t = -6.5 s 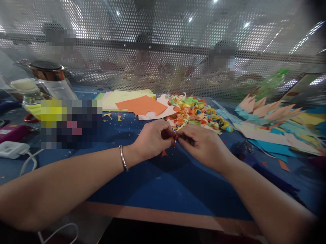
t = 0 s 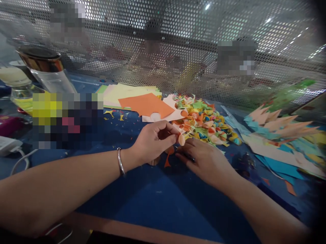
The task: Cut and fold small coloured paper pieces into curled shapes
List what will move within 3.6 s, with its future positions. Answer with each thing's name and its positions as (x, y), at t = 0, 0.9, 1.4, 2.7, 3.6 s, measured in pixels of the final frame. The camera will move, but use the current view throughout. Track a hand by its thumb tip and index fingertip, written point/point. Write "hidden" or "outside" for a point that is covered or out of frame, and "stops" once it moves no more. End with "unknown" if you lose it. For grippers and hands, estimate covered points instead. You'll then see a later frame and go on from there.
small peach paper petal: (181, 140) (182, 149) (185, 154) (187, 138) (187, 140)
small orange folded paper petal: (182, 150) (202, 151) hidden (190, 147) (185, 150)
left hand: (179, 139)/(177, 138) (185, 151)/(178, 148) (184, 155)/(181, 151) (177, 143)/(181, 146) (176, 145)/(181, 149)
right hand: (180, 153)/(179, 155) (199, 143)/(198, 148) (197, 142)/(195, 148) (195, 140)/(189, 150) (189, 144)/(187, 151)

